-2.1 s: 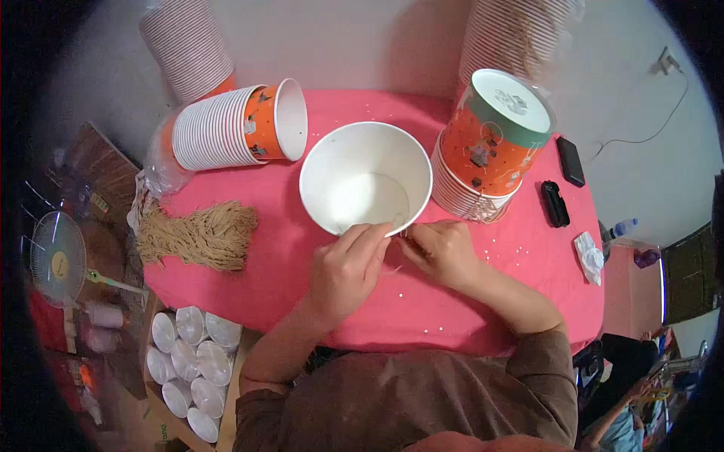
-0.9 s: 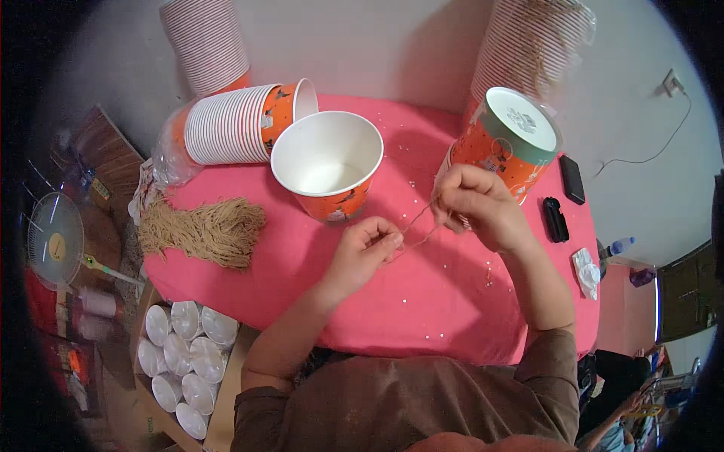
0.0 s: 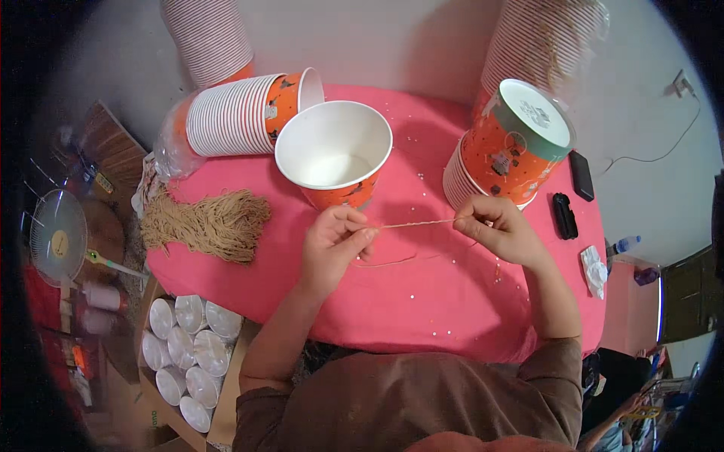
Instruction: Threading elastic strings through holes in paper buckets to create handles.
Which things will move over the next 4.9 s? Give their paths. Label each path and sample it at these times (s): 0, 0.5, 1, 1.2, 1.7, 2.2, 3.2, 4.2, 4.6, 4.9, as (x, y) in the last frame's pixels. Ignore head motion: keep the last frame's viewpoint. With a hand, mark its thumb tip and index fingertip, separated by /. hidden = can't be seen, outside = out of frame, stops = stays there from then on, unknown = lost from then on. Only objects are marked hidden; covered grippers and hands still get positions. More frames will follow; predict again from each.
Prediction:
orange paper bucket with green base: (334, 156) (334, 156) (334, 156) (334, 156) (337, 150) (337, 151) (336, 157) (344, 163) (345, 164) (342, 171)
tan elastic string: (409, 225) (406, 227) (398, 228) (381, 237) (356, 234) (349, 245) (352, 242) (397, 201) (392, 211) (389, 211)
left hand: (369, 232)/(366, 228) (359, 229)/(357, 225) (357, 231)/(356, 231) (377, 229)/(372, 226) (359, 195)/(361, 184) (359, 172)/(355, 173) (353, 147)/(354, 149) (375, 178)/(374, 188) (370, 173)/(375, 176) (363, 197)/(370, 193)
right hand: (460, 222)/(463, 229) (459, 228)/(464, 239) (449, 229)/(455, 229) (410, 239)/(406, 211) (388, 197)/(396, 200) (381, 188)/(392, 191) (392, 187)/(396, 187) (393, 152)/(392, 149) (393, 178)/(392, 168) (408, 184)/(407, 175)

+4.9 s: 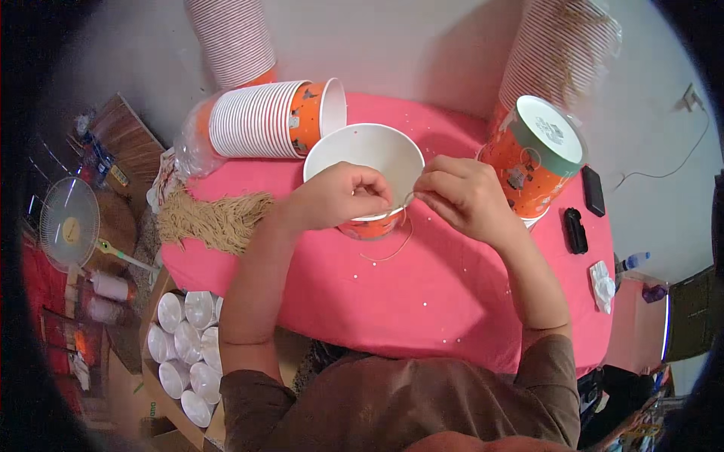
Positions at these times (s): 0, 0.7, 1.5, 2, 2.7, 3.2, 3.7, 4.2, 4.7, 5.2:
orange paper bucket with green base: (364, 180) (366, 182) (368, 182) (366, 184) (367, 186) (366, 187) (380, 193) (379, 193) (365, 183) (370, 186)
tan elastic string: (407, 220) (410, 226) (410, 228) (408, 230) (401, 233) (392, 229) (389, 225) (399, 225) (405, 223) (407, 219)
left hand: (383, 205)/(389, 202) (390, 202)/(394, 205) (389, 211)/(384, 210) (379, 212)/(379, 208) (375, 217)/(373, 212) (377, 212)/(376, 214) (384, 211)/(388, 217) (390, 218)/(394, 216) (388, 219)/(390, 220) (394, 222)/(391, 215)
right hand: (426, 195)/(426, 186) (414, 205)/(415, 198) (401, 204)/(405, 199) (400, 204)/(405, 200) (391, 212)/(401, 212) (388, 222)/(397, 211) (400, 218)/(401, 210) (408, 214)/(412, 209) (417, 222)/(422, 212) (425, 228)/(424, 213)

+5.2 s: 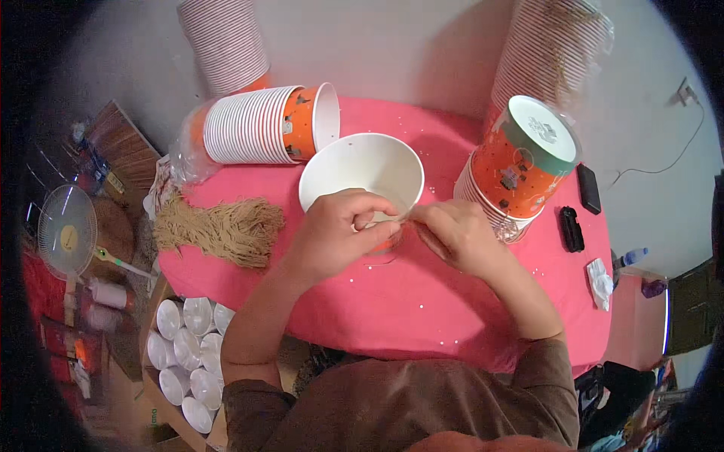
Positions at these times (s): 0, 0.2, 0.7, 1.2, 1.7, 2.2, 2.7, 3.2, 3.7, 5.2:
orange paper bucket with green base: (363, 190) (372, 197) (379, 199) (380, 194) (369, 212) (373, 211) (373, 211) (373, 211) (373, 211) (388, 191)
tan elastic string: (400, 223) (405, 224) (440, 222) (438, 233) (385, 217) (422, 212) (404, 201) (376, 188) (425, 178) (384, 185)
left hand: (388, 226)/(385, 219) (395, 229)/(391, 219) (385, 256)/(383, 249) (368, 253)/(365, 236) (306, 146)/(311, 132) (401, 277)/(416, 283) (396, 242)/(416, 226) (378, 233)/(395, 208) (365, 254)/(387, 267) (359, 250)/(361, 237)
right hand: (419, 231)/(417, 216) (418, 233)/(419, 218) (468, 221)/(471, 202) (464, 231)/(470, 215) (449, 222)/(432, 220) (436, 177)/(419, 179) (406, 179)/(382, 182) (413, 183)/(392, 182) (452, 143)/(438, 136) (410, 236)/(408, 230)

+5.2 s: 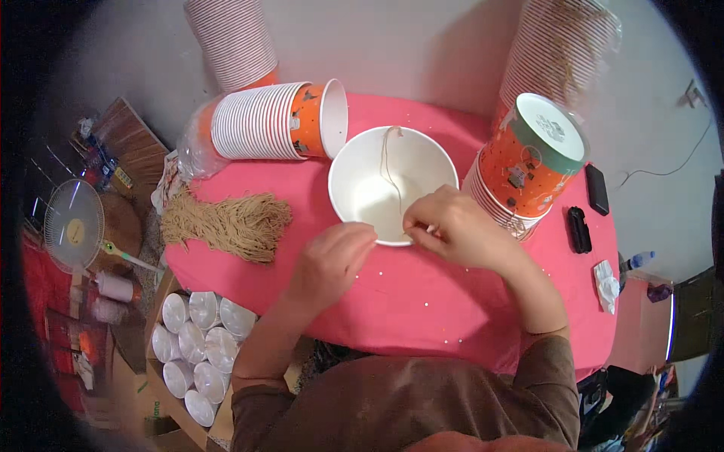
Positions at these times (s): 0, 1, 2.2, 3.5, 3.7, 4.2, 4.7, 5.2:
orange paper bucket with green base: (394, 186) (422, 211) (417, 187) (401, 183) stops
tan elastic string: (390, 181) (411, 208) (416, 184) (373, 192) (366, 188) (370, 189) (365, 201) (369, 200)
left hand: (365, 246)/(367, 233) (376, 279)/(384, 265) (375, 245)/(369, 230) (363, 195)/(367, 199) (348, 183)/(353, 190) (352, 200)/(356, 195) (359, 204)/(360, 203) (358, 198)/(354, 194)
right hand: (416, 233)/(413, 226) (405, 261)/(417, 256) (408, 253)/(403, 237) (377, 176)/(375, 169) (378, 194)/(375, 179) (392, 188)/(392, 178) (369, 197)/(374, 192) (365, 191)/(374, 199)

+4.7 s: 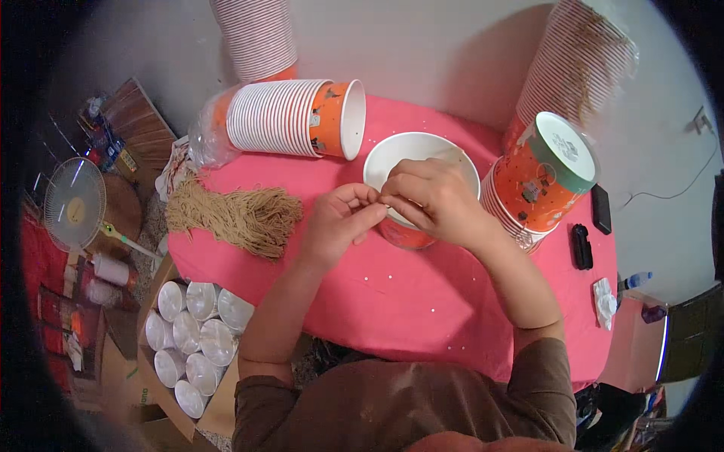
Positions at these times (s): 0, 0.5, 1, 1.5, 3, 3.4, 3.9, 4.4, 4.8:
orange paper bucket with green base: (419, 190) (420, 189) (421, 190) (421, 192) (408, 192) (491, 198) (557, 148) (543, 171) (546, 169)
tan elastic string: (385, 205) (388, 204) (381, 204) (392, 194) (480, 204) hidden hidden hidden hidden
left hand: (377, 207)/(379, 205) (377, 201)/(374, 196) (369, 199)/(370, 200) (372, 202)/(375, 204) (368, 215)/(365, 195) (392, 195)/(393, 174) (383, 215)/(385, 209) (365, 179)/(368, 166) (327, 144)/(330, 131)
right hand: (390, 201)/(396, 196) (386, 195)/(394, 203) (388, 207)/(390, 198) (400, 202)/(402, 194) (489, 254)/(491, 218) (578, 199)/(580, 168) (605, 113)/(599, 124) (589, 136)/(583, 149) (486, 160)/(492, 147)

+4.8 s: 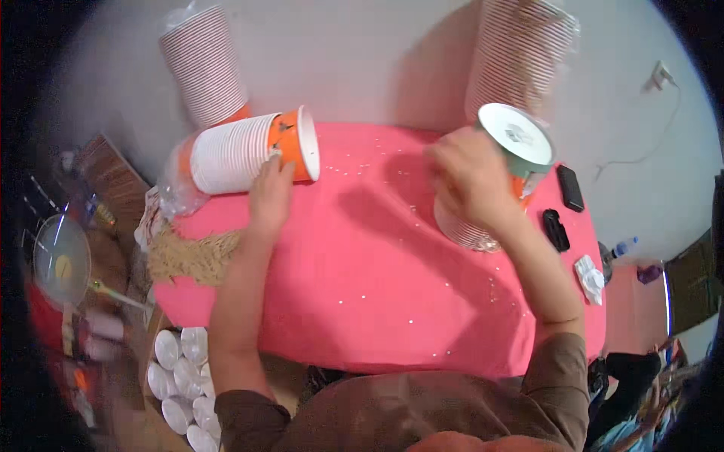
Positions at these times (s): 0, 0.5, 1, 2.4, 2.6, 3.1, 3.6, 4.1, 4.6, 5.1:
orange paper bucket with white interior: (294, 144) (304, 147) (366, 205) (380, 216) (380, 216) (380, 216) (378, 218) (365, 219) (373, 221) (376, 221)
tan elastic string: hidden hidden hidden (337, 262) (341, 270) (327, 261) (341, 276) (299, 261) (309, 262) (327, 255)
left hand: (286, 177)/(287, 165) (285, 197)/(269, 165) (308, 240)/(304, 236) (323, 267)/(329, 267) (347, 267)/(348, 258) (337, 264)/(333, 262) (352, 271)/(348, 271) (302, 262)/(298, 261) (312, 265)/(308, 266) (337, 251)/(332, 248)
right hand: (433, 169)/(436, 156) (307, 174)/(308, 171) (376, 239)/(377, 228) (360, 266)/(366, 257) (374, 262)/(379, 254) (427, 240)/(414, 224) (403, 263)/(390, 248) (405, 254)/(392, 249) (387, 274)/(377, 251) (377, 244)/(374, 235)

